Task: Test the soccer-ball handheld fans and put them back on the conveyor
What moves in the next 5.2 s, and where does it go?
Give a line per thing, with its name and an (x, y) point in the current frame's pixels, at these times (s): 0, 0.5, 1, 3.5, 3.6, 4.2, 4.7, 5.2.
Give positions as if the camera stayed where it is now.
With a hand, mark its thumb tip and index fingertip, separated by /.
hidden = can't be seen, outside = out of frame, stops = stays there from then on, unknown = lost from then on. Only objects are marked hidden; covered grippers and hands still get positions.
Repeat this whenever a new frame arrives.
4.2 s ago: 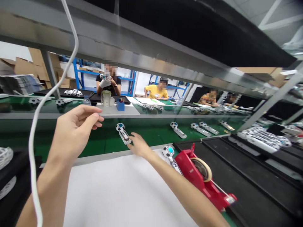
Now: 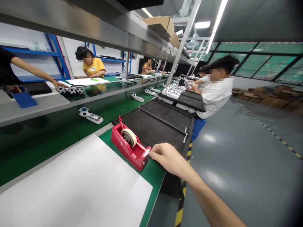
soccer-ball handheld fan: hidden (35, 218) (60, 223) hidden (106, 156) (78, 193) (79, 219) (81, 218)
red pen: (121, 122) (121, 122) (121, 122) (121, 122) (121, 122) (124, 110) (104, 166) (97, 177)
right hand: (153, 153)/(153, 160) (136, 165)/(136, 172) (81, 189)/(70, 193) unknown

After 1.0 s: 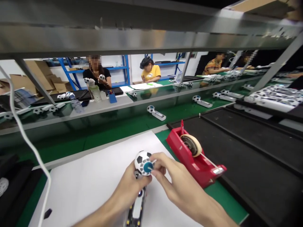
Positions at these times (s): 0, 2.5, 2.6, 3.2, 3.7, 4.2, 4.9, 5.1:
soccer-ball handheld fan: (140, 184) hidden (183, 152) (146, 171) (146, 190) stops
red pen: (182, 127) (182, 127) (182, 127) (191, 114) (174, 160) (161, 167) stops
left hand: (152, 173)/(152, 164) (135, 172)/(140, 138) (154, 193)/(158, 147) (151, 162)/(146, 143) (149, 174)/(148, 157) (147, 174)/(148, 160) stops

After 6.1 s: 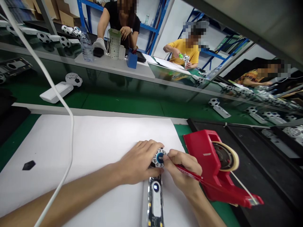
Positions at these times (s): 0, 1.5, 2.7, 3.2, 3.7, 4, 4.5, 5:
soccer-ball handheld fan: (156, 187) (154, 187) (153, 191) (153, 191) (152, 189) (152, 188) (150, 184) hidden
red pen: (186, 171) (186, 171) (247, 131) (240, 135) (226, 132) stops
left hand: (161, 169)/(165, 153) (161, 170)/(163, 153) (162, 171)/(165, 149) (162, 171)/(164, 149) (161, 172)/(165, 149) (162, 172)/(165, 149) (156, 164)/(158, 144) unknown
right hand: (164, 156)/(181, 170) (164, 156)/(180, 170) (263, 135)/(261, 122) (268, 139)/(258, 126) (163, 226)/(155, 208) outside/(152, 209) outside/(152, 208) unknown

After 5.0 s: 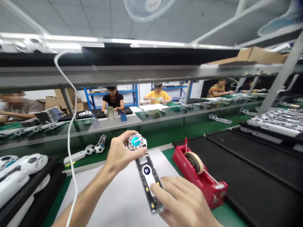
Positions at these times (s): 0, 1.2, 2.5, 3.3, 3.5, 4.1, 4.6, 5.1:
soccer-ball handheld fan: (146, 172) (97, 137) hidden hidden hidden hidden hidden hidden
soccer-ball handheld fan: (122, 143) (122, 143) (122, 143) (153, 134) (150, 129) (150, 118) (138, 128) (139, 129)
soccer-ball handheld fan: (100, 144) (100, 144) (100, 144) (131, 136) (135, 135) (131, 138) (107, 125) (106, 124)
left hand: (145, 148)/(140, 136) (84, 94)/(71, 88) (98, 131)/(100, 130) unknown
right hand: (164, 193)/(150, 186) (110, 196)/(88, 143) (72, 56)/(76, 69) (152, 128)/(151, 130) (150, 122)/(149, 125) (153, 118)/(151, 114) (132, 122)/(124, 120) (124, 128)/(125, 118)

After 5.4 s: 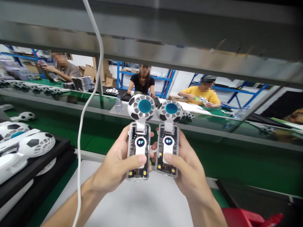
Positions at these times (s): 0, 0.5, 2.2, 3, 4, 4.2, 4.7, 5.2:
soccer-ball handheld fan: (168, 138) (170, 139) hidden (135, 145) (124, 149) (139, 142) (169, 150) (169, 150)
soccer-ball handheld fan: (140, 137) (138, 139) (124, 139) (129, 154) stops
soccer-ball handheld fan: (182, 167) (182, 167) (182, 167) (182, 167) (182, 167) (182, 167) (182, 167) (197, 157)
left hand: (150, 156)/(146, 132) (147, 156)/(148, 133) (132, 141)/(129, 137) (129, 129)/(130, 128) (135, 131)/(128, 122) (132, 131)/(128, 124) (130, 134)/(130, 129) (129, 136)/(131, 131)

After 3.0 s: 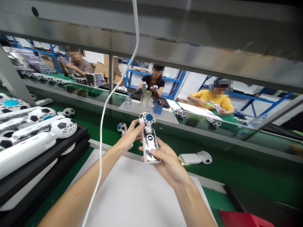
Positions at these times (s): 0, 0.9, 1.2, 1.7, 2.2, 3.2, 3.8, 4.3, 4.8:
soccer-ball handheld fan: (150, 137) (142, 139) (151, 136) (178, 148) stops
soccer-ball handheld fan: (195, 158) (195, 158) (195, 158) (195, 158) (216, 150) (155, 137) (153, 135) (155, 143) (155, 144)
left hand: (143, 123)/(142, 123) (151, 125)/(142, 117) (146, 126)/(141, 119) (143, 128)/(143, 124) (142, 130)/(143, 126) (148, 119)/(146, 117) (158, 145)/(147, 109) (159, 134)/(150, 108) (158, 134)/(149, 109)
right hand: (149, 147)/(146, 135) (138, 158)/(137, 140) (151, 143)/(149, 137) (195, 155)/(201, 154) (222, 145)/(216, 144) (157, 144)/(154, 132) (154, 158)/(160, 128) (154, 158)/(154, 132) (151, 163)/(153, 131)

